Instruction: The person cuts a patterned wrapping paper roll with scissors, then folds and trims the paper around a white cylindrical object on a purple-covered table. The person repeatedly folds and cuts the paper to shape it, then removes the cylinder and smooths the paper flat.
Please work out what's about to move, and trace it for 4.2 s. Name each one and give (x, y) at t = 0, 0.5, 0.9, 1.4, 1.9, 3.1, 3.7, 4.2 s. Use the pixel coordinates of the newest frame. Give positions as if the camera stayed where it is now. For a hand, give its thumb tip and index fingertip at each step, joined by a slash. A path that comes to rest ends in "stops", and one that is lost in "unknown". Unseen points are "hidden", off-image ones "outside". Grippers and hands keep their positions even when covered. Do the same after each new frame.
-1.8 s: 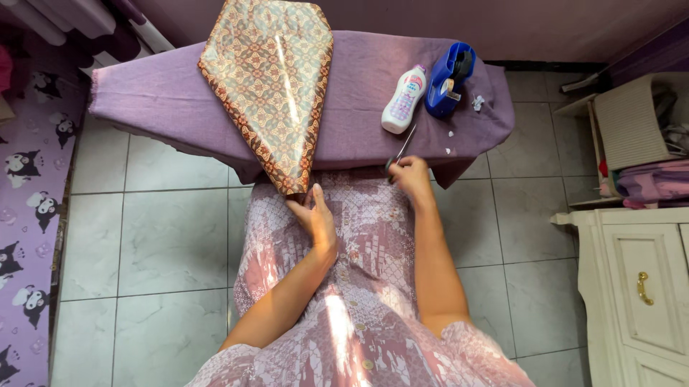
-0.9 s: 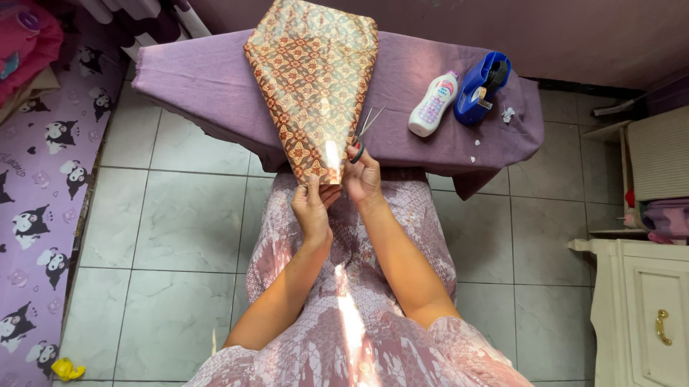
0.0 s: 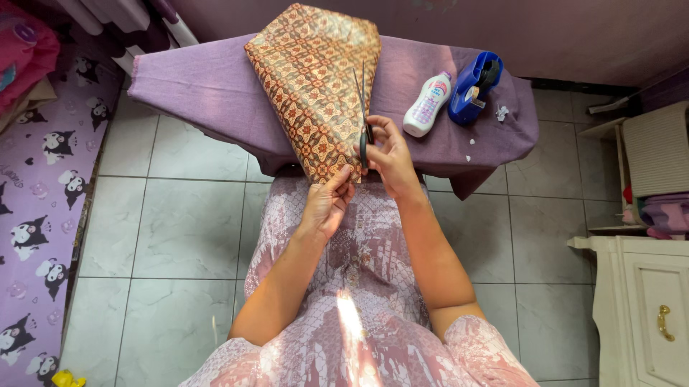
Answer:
brown batik-patterned wrapping paper: (317, 86) (311, 75) (318, 74) (324, 78) (300, 84) (280, 89) (279, 97) (273, 93)
black-handled scissors: (365, 120) (368, 205) (371, 208) (381, 201) (375, 203) (370, 193) (369, 185) (366, 182)
left hand: (342, 168)/(344, 164) (337, 130)/(341, 132) (344, 126)/(345, 131) (355, 135)/(356, 136) (356, 166)/(354, 170) (347, 170)/(351, 174) (345, 178)/(356, 186) (332, 177)/(339, 179)
right hand: (357, 145)/(366, 120) (380, 229)/(353, 213) (385, 232)/(358, 218) (398, 218)/(366, 209) (395, 212)/(364, 204) (392, 204)/(363, 199) (389, 190)/(359, 198) (384, 182)/(367, 199)

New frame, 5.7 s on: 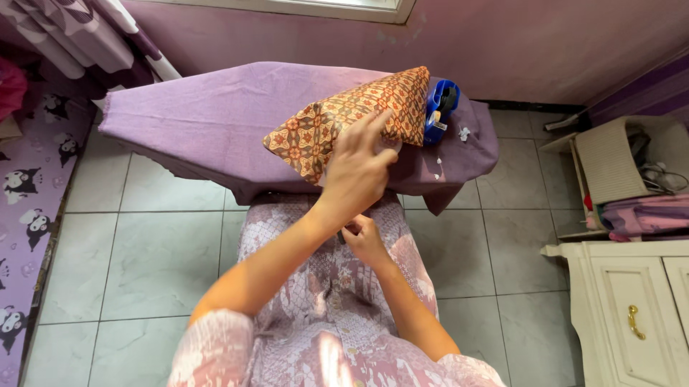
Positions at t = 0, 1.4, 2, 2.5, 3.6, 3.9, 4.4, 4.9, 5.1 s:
brown batik-patterned wrapping paper: (347, 116) (256, 71) (272, 140) (244, 128) (235, 103) (235, 117) (250, 97) (253, 118) (251, 122)
black-handled scissors: hidden (308, 158) (325, 135) (350, 138) (292, 86) (281, 76) (286, 89) (303, 150) (315, 166)
left hand: (378, 168)/(383, 161) (272, 106)/(240, 62) (254, 177)/(310, 159) (214, 124)/(229, 110) (202, 108)/(206, 98) (196, 110)/(181, 100) (267, 114)/(266, 92) (300, 124)/(273, 99) (297, 128)/(274, 108)
right hand: (338, 225)/(333, 214) (280, 182)/(290, 155) (311, 158)/(313, 136) (330, 151)/(340, 133) (277, 96)/(284, 73) (282, 96)/(288, 74) (282, 104)/(294, 88) (293, 166)/(310, 149) (304, 183)/(318, 164)

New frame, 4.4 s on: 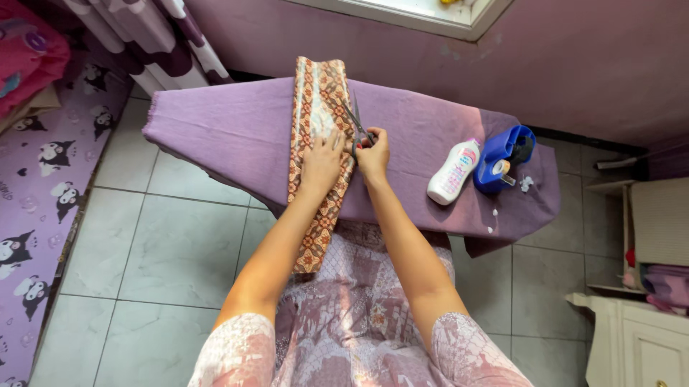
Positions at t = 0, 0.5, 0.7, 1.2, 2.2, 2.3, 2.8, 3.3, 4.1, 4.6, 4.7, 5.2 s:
brown batik-patterned wrapping paper: (321, 131) (321, 158) (319, 163) (330, 177) (295, 178) (297, 183) (367, 191) (366, 205) (370, 211) (371, 208) stops
black-handled scissors: (360, 128) (369, 208) (378, 231) (380, 234) (376, 238) (374, 240) (388, 240) (387, 251) (388, 255) (387, 255) (386, 254) (395, 270)
left hand: (335, 155)/(340, 132) (365, 168)/(343, 136) (360, 171)/(342, 146) (369, 256)/(352, 231) (360, 282)/(352, 254) (357, 272)/(349, 243) (369, 290)/(361, 259) (352, 284)/(351, 274) (356, 289)/(355, 274) (364, 295)/(362, 278) (361, 291)/(361, 277) (362, 295)/(365, 284)
right hand: (351, 143)/(368, 128) (354, 225)/(375, 206) (364, 249)/(381, 228) (366, 249)/(384, 230) (363, 253)/(379, 230) (359, 259)/(377, 232) (370, 258)/(392, 234) (363, 279)/(386, 244) (365, 279)/(384, 244) (370, 280)/(386, 245) (369, 281)/(386, 244) (379, 288)/(390, 256)

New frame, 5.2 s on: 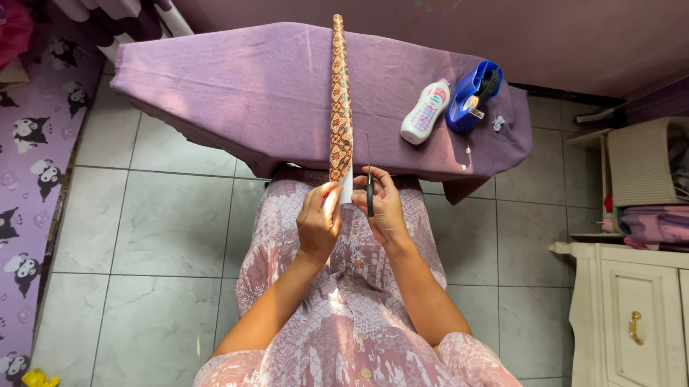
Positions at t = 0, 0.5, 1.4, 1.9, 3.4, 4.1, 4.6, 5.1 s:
brown batik-patterned wrapping paper: (340, 110) (340, 109) (352, 111) (342, 110) (338, 119) stops
black-handled scissors: (369, 178) (365, 210) (366, 198) (357, 196) (357, 208) (364, 201) (357, 200) (358, 197)
left hand: (337, 198)/(338, 185) (338, 197)/(337, 183) (352, 210)/(350, 180) (366, 226)/(362, 201) (340, 157)/(350, 161) (343, 156)/(350, 155) (341, 159)/(346, 164) (342, 165)/(351, 168)
right hand: (355, 194)/(364, 168) (375, 211)/(350, 228) (353, 217)/(369, 206) (347, 215)/(362, 205) (361, 213)/(350, 217) (377, 207)/(357, 211) (369, 211)/(348, 211) (371, 199)/(350, 204)

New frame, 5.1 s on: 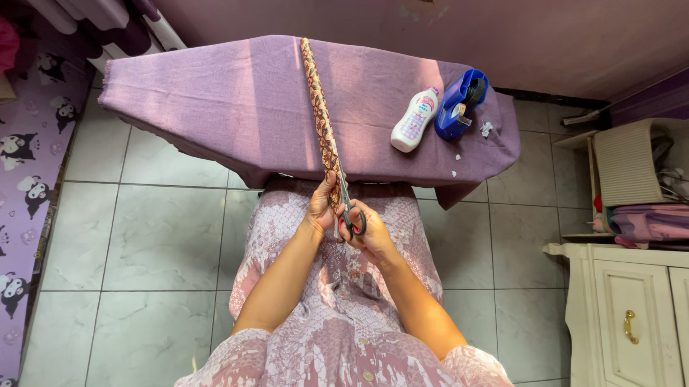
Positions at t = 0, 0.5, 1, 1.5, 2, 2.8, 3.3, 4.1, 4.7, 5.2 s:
brown batik-patterned wrapping paper: (324, 133) (327, 134) (325, 142) (328, 137) (331, 137) (334, 142) (320, 148) (321, 164) (326, 170) (329, 174)
black-handled scissors: (347, 204) (347, 206) (352, 211) (352, 211) (355, 208) (356, 204) (345, 218) (344, 219) (345, 210) (343, 205)
left hand: (331, 173)/(340, 176) (329, 174)/(340, 172) (318, 135)/(334, 141) (326, 135)/(340, 142) (332, 141)/(343, 143) (336, 150)/(345, 155) (299, 94)/(318, 110) (302, 116)/(313, 130) (309, 123)/(318, 134) (316, 128)/(324, 140)
right hand: (360, 206)/(340, 212) (351, 209)/(339, 213) (358, 225)/(345, 218) (365, 225)/(344, 217) (375, 212)/(345, 214) (369, 211)/(345, 210) (345, 237)/(339, 224) (350, 240)/(338, 228) (354, 231)/(340, 222) (353, 218)/(337, 215)

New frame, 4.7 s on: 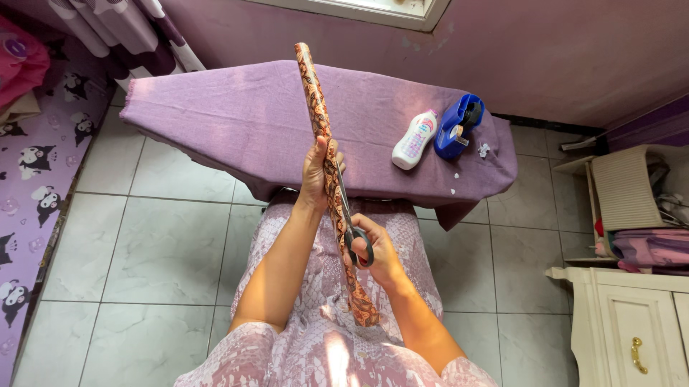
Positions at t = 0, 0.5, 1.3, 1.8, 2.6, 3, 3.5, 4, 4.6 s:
brown batik-patterned wrapping paper: (333, 185) (335, 189) (329, 150) (320, 149) (319, 151) (326, 153) (326, 155) (340, 159) (338, 185)
left hand: (319, 140)/(327, 151) (325, 145)/(332, 157) (310, 137)/(332, 154) (317, 144)/(326, 165) (331, 150)/(326, 166) (338, 154)/(336, 173) (338, 157)/(338, 176) (353, 166)/(352, 183) (290, 116)/(321, 135)
right hand: (358, 243)/(345, 235) (357, 231)/(342, 228) (332, 251)/(344, 224) (331, 257)/(342, 224) (335, 256)/(343, 233) (327, 257)/(345, 225) (332, 253)/(347, 225) (333, 243)/(346, 217) (337, 235)/(341, 215)

